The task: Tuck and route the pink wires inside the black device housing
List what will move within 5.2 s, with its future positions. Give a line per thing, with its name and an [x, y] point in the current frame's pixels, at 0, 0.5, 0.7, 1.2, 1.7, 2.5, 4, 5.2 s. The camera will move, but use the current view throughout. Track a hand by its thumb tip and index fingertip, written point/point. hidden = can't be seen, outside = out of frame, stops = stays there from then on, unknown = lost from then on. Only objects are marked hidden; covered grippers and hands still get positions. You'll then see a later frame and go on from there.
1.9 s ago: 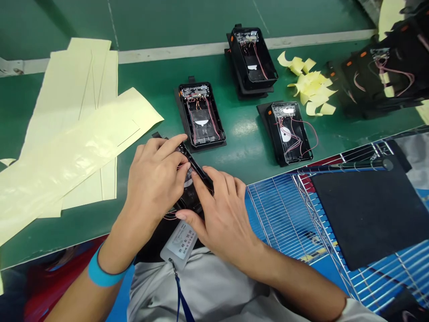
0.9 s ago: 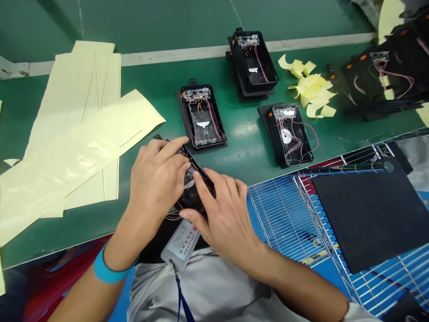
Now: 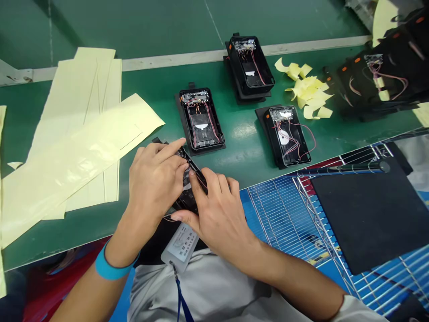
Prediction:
black device housing with circuit board and pink wires: [184, 184] [184, 184] [185, 184] [185, 184] [186, 183] [181, 191] [183, 196] [186, 195]
left hand: [182, 159]/[184, 165] [181, 160]/[182, 165] [181, 160]/[180, 168] [179, 160]/[179, 168] [178, 161]/[178, 164] [171, 178]/[176, 163] [178, 175]/[178, 178] [177, 175]/[178, 179]
right hand: [169, 217]/[191, 172] [170, 215]/[192, 172] [170, 213]/[192, 171] [182, 216]/[192, 181] [189, 215]/[198, 186] [193, 173]/[185, 152] [192, 175]/[183, 151] [190, 171]/[183, 150]

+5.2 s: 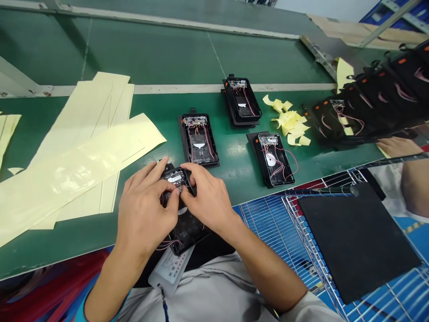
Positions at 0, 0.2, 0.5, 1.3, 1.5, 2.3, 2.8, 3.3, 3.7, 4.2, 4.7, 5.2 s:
left hand: [175, 189]/[175, 193] [174, 189]/[175, 191] [173, 189]/[174, 189] [179, 186]/[177, 188] [177, 186]/[177, 186] [174, 187]/[173, 187] [172, 189]/[173, 187] [174, 188]/[179, 183] [179, 192]/[174, 190] [173, 188]/[174, 188] [173, 189]/[176, 189] [170, 190]/[172, 197]

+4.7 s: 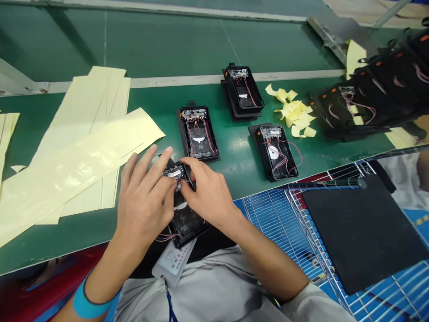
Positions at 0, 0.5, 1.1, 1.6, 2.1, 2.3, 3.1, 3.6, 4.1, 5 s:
left hand: [172, 184]/[175, 184] [170, 185]/[172, 191] [173, 181]/[174, 184] [170, 182]/[174, 165] [171, 182]/[170, 166] [171, 183]/[171, 167] [167, 194]/[169, 209] [177, 186]/[176, 207] [183, 185]/[177, 207] [179, 183]/[180, 202]
right hand: [186, 180]/[181, 161] [186, 179]/[181, 160] [186, 180]/[182, 161] [181, 180]/[181, 161] [183, 184]/[183, 182] [180, 180]/[184, 187] [177, 183]/[180, 186] [183, 182]/[177, 186] [186, 181]/[182, 190] [190, 184]/[194, 194]

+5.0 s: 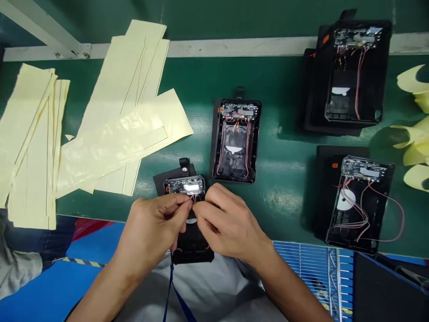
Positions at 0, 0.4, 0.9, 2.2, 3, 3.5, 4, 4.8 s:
left hand: [191, 202]/[188, 220] [186, 203]/[189, 200] [182, 205]/[182, 212] [176, 207]/[181, 206] [188, 204]/[179, 221] [189, 203]/[174, 224] [187, 205]/[178, 223] [188, 205]/[182, 224]
right hand: [203, 208]/[204, 221] [201, 201]/[196, 199] [200, 200]/[192, 197] [201, 205]/[194, 205] [199, 205]/[189, 209] [200, 208]/[195, 215] [201, 208]/[199, 219] [201, 210]/[198, 219]

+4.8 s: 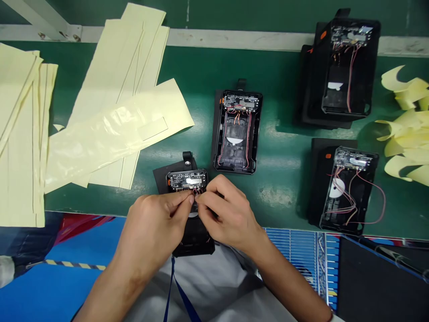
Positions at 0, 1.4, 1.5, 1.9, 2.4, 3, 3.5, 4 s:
left hand: [191, 196]/[185, 215] [186, 199]/[190, 198] [186, 199]/[190, 197] [184, 196]/[190, 197] [188, 189]/[194, 188] stops
right hand: [205, 200]/[202, 209] [203, 195]/[200, 196] [203, 194]/[201, 194] [205, 191]/[201, 185] [208, 189]/[201, 185] [207, 187]/[201, 184] stops

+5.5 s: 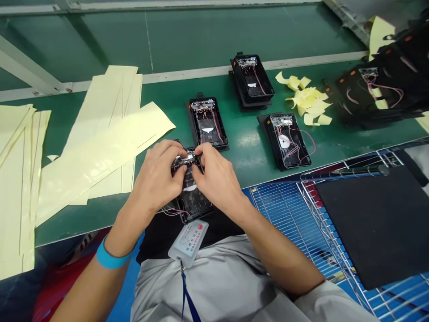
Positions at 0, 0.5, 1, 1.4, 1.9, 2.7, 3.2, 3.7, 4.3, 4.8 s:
black device housing with circuit board and pink wires: [190, 184] [190, 184] [189, 185] [189, 185] [185, 185] [182, 181] [185, 181] [186, 183] stops
left hand: [181, 165]/[187, 157] [187, 160]/[192, 163] [184, 167]/[189, 153] [178, 172]/[178, 154] [165, 169]/[167, 153] [167, 168]/[167, 154] [169, 167]/[169, 156] [167, 169]/[169, 159] [167, 169]/[170, 163] [167, 169]/[171, 164]
right hand: [198, 165]/[196, 154] [199, 167]/[199, 157] [198, 168]/[199, 156] [194, 163]/[195, 155] [198, 174]/[195, 160] [202, 177]/[196, 164] [187, 191]/[194, 167] [186, 187]/[194, 165] [181, 187]/[186, 167] [185, 195]/[188, 167]

